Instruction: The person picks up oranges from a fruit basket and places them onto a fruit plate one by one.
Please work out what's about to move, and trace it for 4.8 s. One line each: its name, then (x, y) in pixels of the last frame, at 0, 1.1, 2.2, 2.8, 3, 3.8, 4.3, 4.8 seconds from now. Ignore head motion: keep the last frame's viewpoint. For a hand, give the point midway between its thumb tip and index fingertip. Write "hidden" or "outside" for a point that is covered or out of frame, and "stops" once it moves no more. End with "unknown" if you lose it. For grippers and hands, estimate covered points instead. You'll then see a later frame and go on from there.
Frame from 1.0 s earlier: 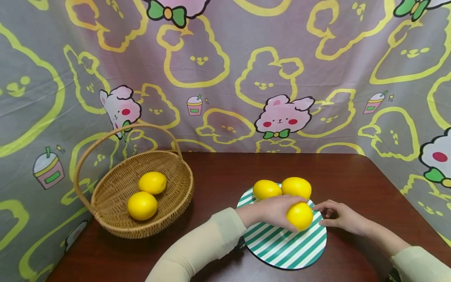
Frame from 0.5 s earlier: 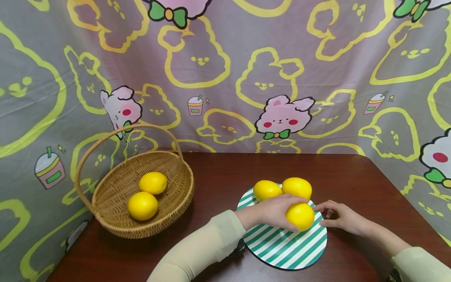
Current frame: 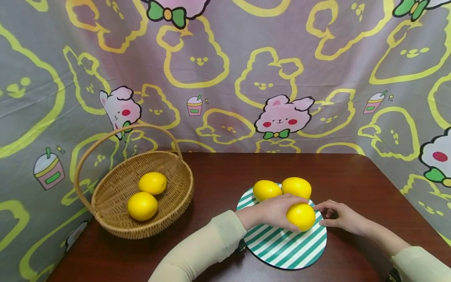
left hand: (306, 217) (299, 206) (264, 189) (211, 177) (194, 173) (163, 165) (160, 170) (157, 179)

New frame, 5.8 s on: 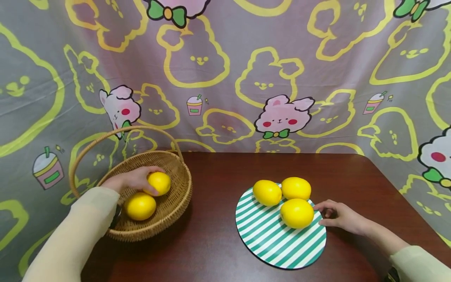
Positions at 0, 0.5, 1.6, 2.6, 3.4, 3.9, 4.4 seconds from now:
yellow orange: (159, 183) (159, 179) (193, 185) (248, 196) (262, 215) (265, 219) (265, 218)
left hand: (161, 183) (162, 179) (196, 186) (252, 197) (267, 215) (269, 219) (269, 219)

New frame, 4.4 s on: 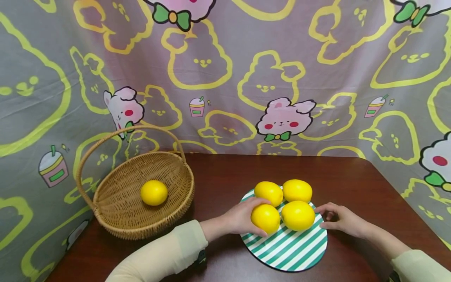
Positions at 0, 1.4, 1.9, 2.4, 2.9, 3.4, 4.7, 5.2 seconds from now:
left hand: (270, 220) (255, 208) (238, 209) (207, 197) (180, 180) (163, 174) (159, 192) (158, 200)

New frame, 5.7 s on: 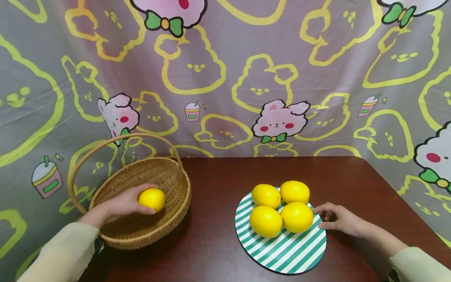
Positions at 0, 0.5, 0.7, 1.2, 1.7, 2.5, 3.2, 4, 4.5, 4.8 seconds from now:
yellow orange: (151, 201) (153, 190) (152, 187) (165, 187) (192, 194) (225, 208) (264, 236) (290, 261) (291, 258) (291, 257)
left hand: (156, 199) (159, 190) (158, 187) (170, 187) (198, 194) (233, 210) (270, 238) (296, 262) stops

